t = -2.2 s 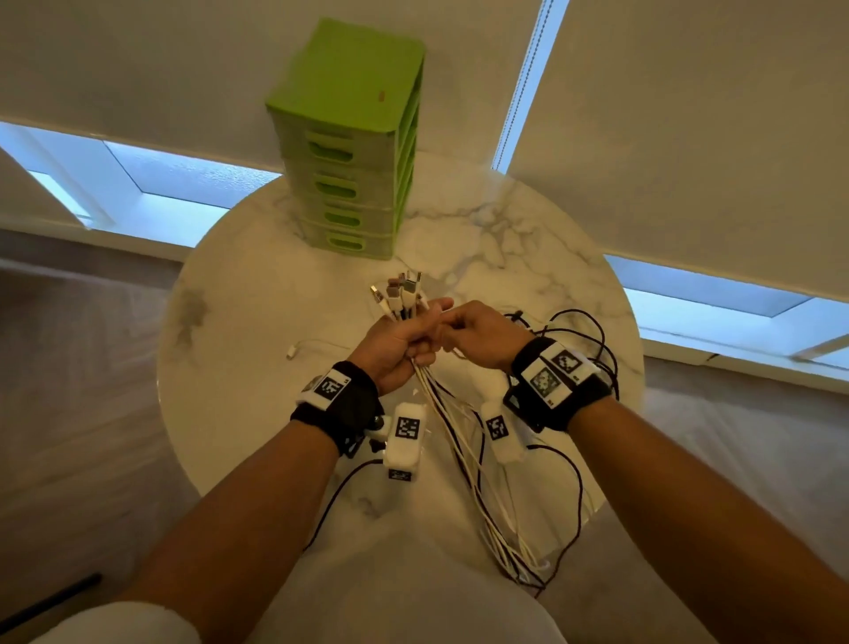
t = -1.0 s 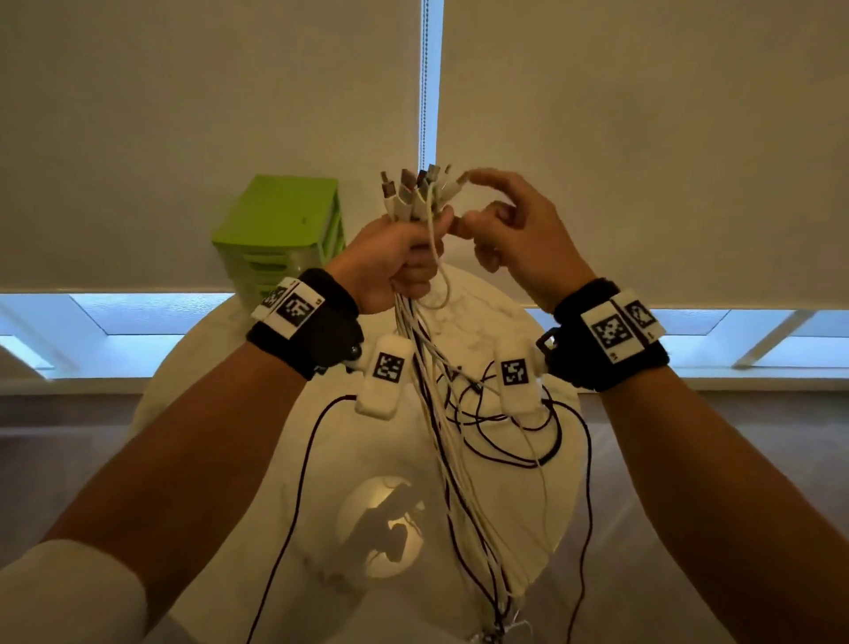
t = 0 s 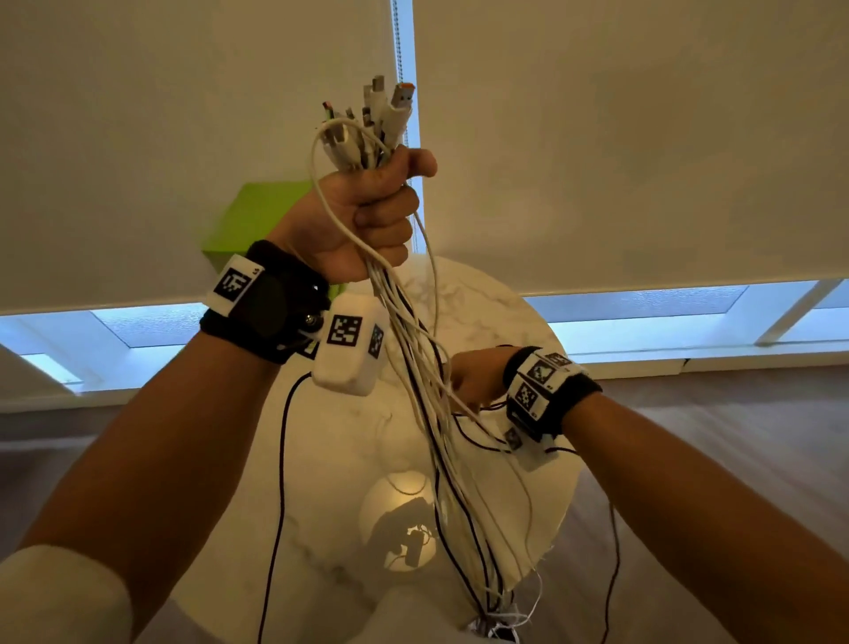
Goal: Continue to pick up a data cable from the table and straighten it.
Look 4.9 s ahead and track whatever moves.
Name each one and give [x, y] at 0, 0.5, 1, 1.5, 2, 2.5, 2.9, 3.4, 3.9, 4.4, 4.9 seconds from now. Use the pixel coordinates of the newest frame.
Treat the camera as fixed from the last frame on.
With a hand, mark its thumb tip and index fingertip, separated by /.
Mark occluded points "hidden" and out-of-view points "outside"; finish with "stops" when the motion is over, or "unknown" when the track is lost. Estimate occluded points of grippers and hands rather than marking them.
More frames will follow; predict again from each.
bundle of white and black data cables: [398, 312] [415, 324] [523, 345] [578, 348] [595, 362] [576, 414] [515, 419] [455, 377] [361, 420] [360, 462] [361, 423]
black data cable: [480, 428] [480, 428] [480, 428] [480, 428] [480, 428] [480, 428] [480, 428] [480, 428] [465, 391] [442, 380] [387, 379]
white data cable: [438, 339] [553, 290] hidden hidden hidden hidden hidden hidden hidden hidden hidden
left hand: [424, 159]/[448, 173] [472, 222]/[486, 225] [585, 310]/[582, 310] [620, 266]/[630, 286] [603, 276]/[624, 298] [595, 348]/[607, 361] [506, 346]/[519, 353] [452, 293]/[464, 287] [336, 328]/[340, 336] [327, 374]/[343, 381] [320, 343]/[330, 341]
right hand: [444, 402]/[443, 410] [636, 225]/[614, 206] [607, 298]/[592, 285] [521, 369]/[538, 379] [666, 367]/[669, 373] [614, 291]/[605, 278] [462, 302]/[469, 330] [404, 247]/[412, 257] [447, 372]/[464, 381] [405, 368]/[407, 367] [416, 385]/[413, 386]

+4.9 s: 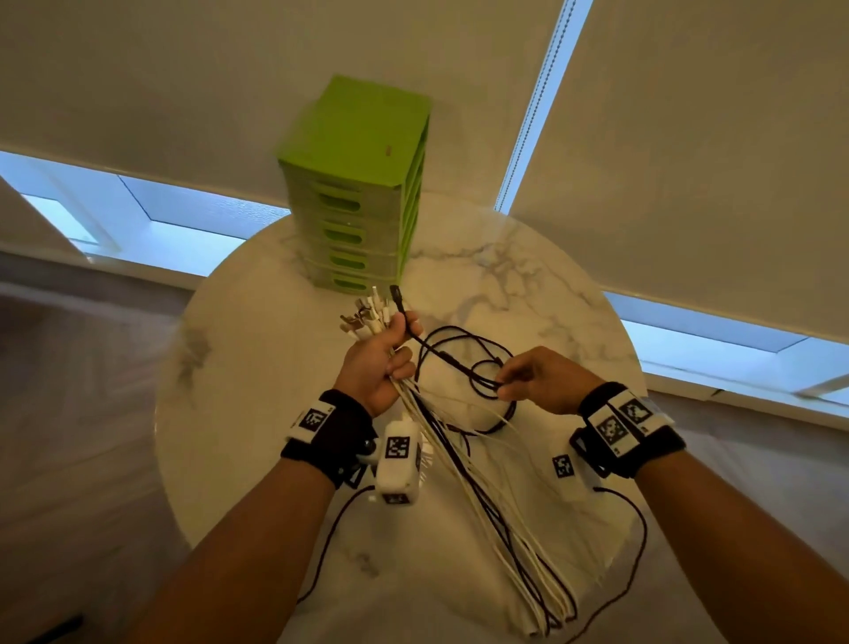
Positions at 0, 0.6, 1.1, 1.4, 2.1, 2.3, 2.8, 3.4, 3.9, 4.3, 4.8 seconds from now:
bundle of white and black data cables: [431, 425] [432, 438] [448, 432] [485, 406] [510, 309] [496, 350] [503, 377] [457, 337] [527, 377] [509, 366] [600, 371]
black data cable: [464, 376] [475, 377] [502, 401] [538, 429] [586, 429] [615, 395] [669, 345] [569, 301] [724, 349] [620, 344] [736, 349]
left hand: [400, 316]/[415, 318] [410, 325]/[421, 325] [445, 309]/[440, 314] [507, 254]/[500, 277] [544, 87]/[523, 137] [552, 193]/[573, 185] [595, 295]/[583, 302] [477, 165]/[493, 179] [589, 191]/[608, 212] [556, 175]/[564, 191] [686, 183]/[691, 199]
right hand: [498, 394]/[494, 393] [499, 341]/[492, 331] [521, 354]/[515, 350] [519, 338]/[512, 332] [601, 350]/[600, 357] [621, 291]/[612, 290] [778, 140]/[794, 110] [670, 377]/[683, 397] [547, 361]/[540, 317] [633, 373]/[629, 378] [797, 480]/[790, 473]

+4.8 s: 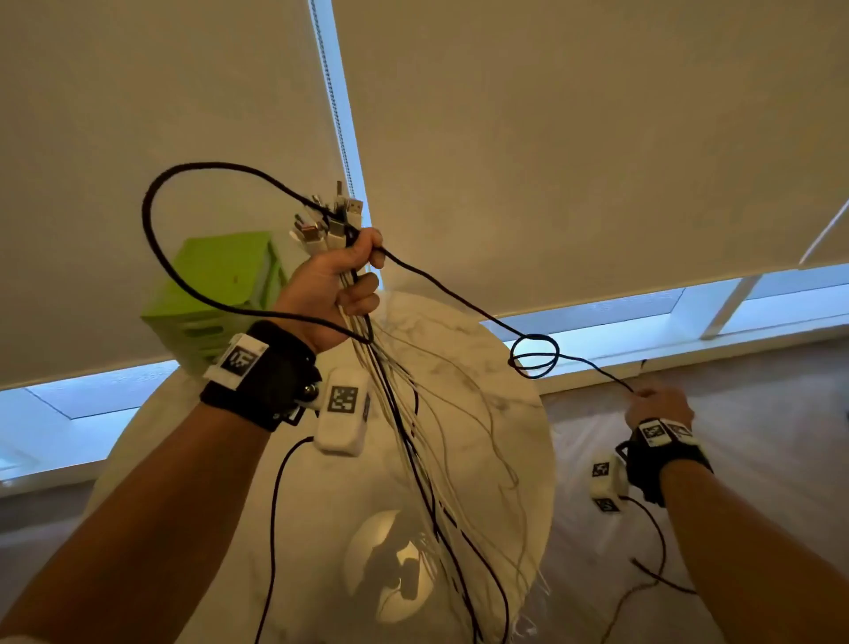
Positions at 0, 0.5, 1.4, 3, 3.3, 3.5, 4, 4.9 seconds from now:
bundle of white and black data cables: [385, 372] [459, 390] [514, 436] [436, 370] [436, 369] [458, 371] [479, 410] [487, 350]
black data cable: [491, 321] [510, 354] [539, 371] [524, 375] [534, 378] [502, 387] [579, 360] [599, 398]
left hand: [369, 237]/[377, 245] [472, 253]/[473, 258] [558, 362]/[552, 352] [395, 280]/[395, 266] [398, 262]/[400, 261] [450, 257]/[451, 261] [508, 341]/[511, 345] [461, 238]/[468, 242]
right hand: [638, 401]/[637, 398] [499, 409]/[498, 420] [531, 390]/[519, 348] [643, 413]/[636, 423] [657, 422]/[650, 432] [636, 404]/[632, 397] [600, 327]/[603, 341] [671, 396]/[680, 382]

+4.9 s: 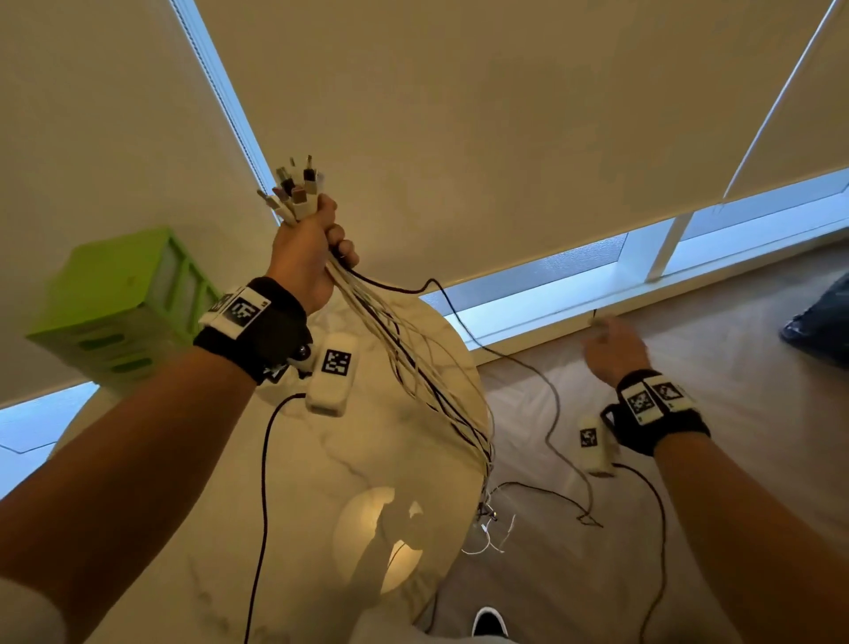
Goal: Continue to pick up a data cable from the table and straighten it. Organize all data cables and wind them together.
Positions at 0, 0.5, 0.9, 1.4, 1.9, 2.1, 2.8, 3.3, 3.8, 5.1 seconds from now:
bundle of white and black data cables: [378, 319] [421, 298] [408, 299] [414, 372] [412, 369] [410, 370] [408, 351] [356, 347] [266, 362] hidden
left hand: [332, 207]/[335, 210] [383, 198]/[380, 226] [348, 194]/[362, 238] [422, 297]/[428, 303] [398, 279]/[410, 278] [400, 284]/[414, 279] [396, 260]/[403, 264] [343, 261]/[337, 270] [263, 329]/[267, 348] unknown
right hand: [575, 339]/[585, 325] [431, 354]/[453, 355] [462, 369]/[473, 369] [346, 210]/[337, 208] [329, 265]/[344, 255] [351, 250]/[360, 248] [307, 224]/[333, 240] [354, 216]/[324, 235] [275, 370]/[301, 383] [61, 432]/[93, 439]

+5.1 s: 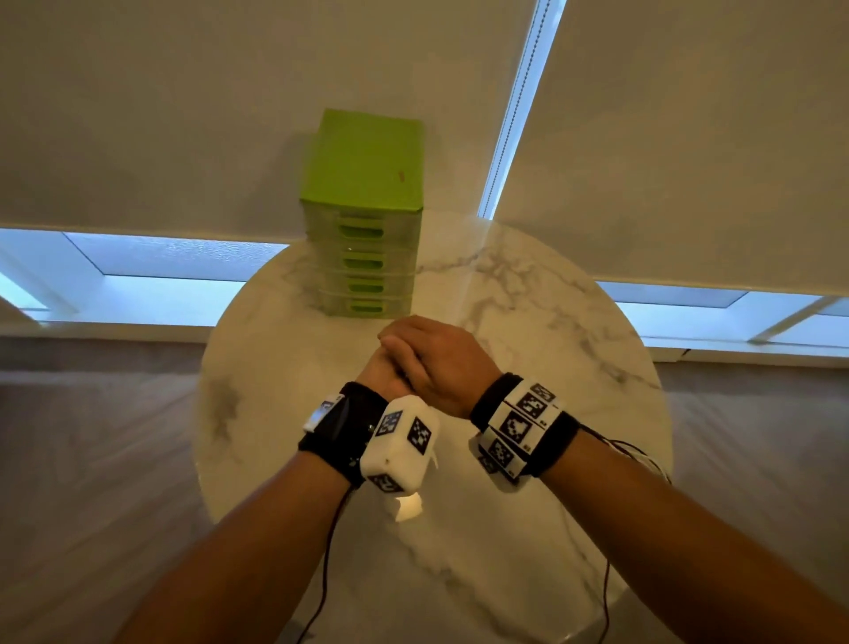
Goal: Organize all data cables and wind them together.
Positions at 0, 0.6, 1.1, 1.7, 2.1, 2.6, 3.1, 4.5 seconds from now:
bundle of white and black data cables: hidden hidden hidden [562, 324] [526, 330] [489, 322] [503, 350] [585, 349]
right hand: [390, 336]/[380, 344] [411, 313]/[400, 292] [477, 295]/[448, 268] [566, 254]/[551, 196] [516, 308]/[523, 296] [507, 354]/[538, 364] [571, 386]/[617, 375] [572, 240]/[594, 336]

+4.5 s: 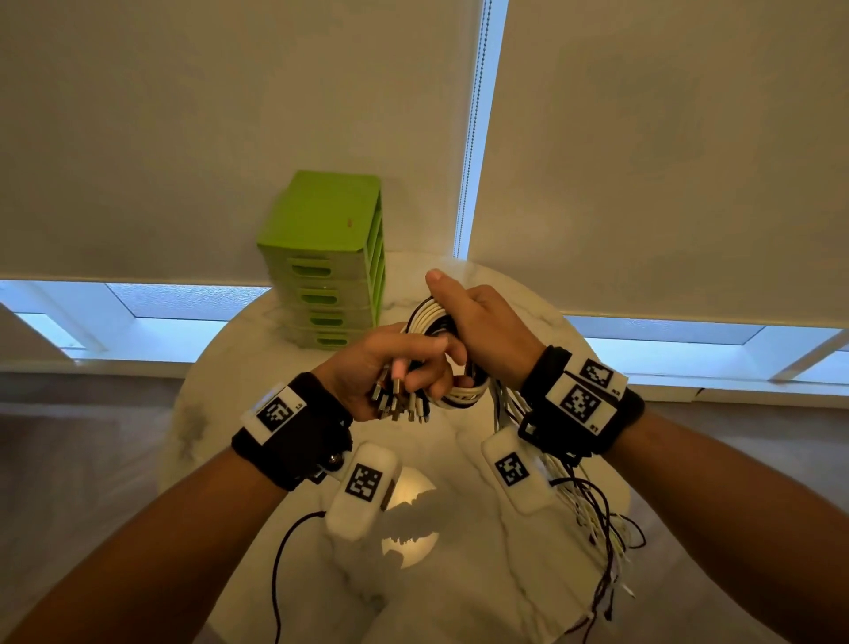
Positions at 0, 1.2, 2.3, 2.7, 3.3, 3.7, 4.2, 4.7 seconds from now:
bundle of white and black data cables: [431, 361] [380, 367] [427, 379] [442, 380] [442, 372] [432, 378] [392, 341] [375, 333]
left hand: [453, 347]/[461, 367] [407, 325]/[410, 342] [431, 357]/[460, 364] [458, 364]/[458, 375] [459, 356]/[430, 382] [446, 359]/[459, 372] [401, 295]/[441, 307] [363, 274]/[403, 289]
right hand: [428, 269]/[453, 352] [408, 395]/[403, 379] [421, 291]/[421, 342] [417, 292]/[436, 338] [409, 283]/[426, 312] [410, 275]/[447, 330] [441, 309]/[409, 352] [406, 382]/[406, 381]

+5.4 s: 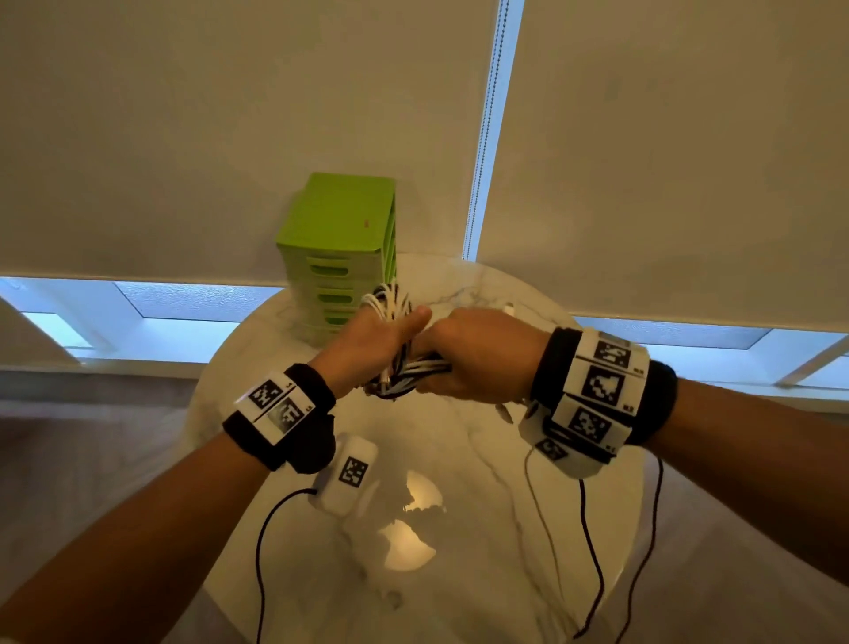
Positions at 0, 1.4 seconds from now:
bundle of white and black data cables: [395, 348] [420, 398]
left hand: [427, 310]/[420, 326] [431, 373]/[464, 392]
right hand: [414, 378]/[409, 369] [417, 330]/[398, 329]

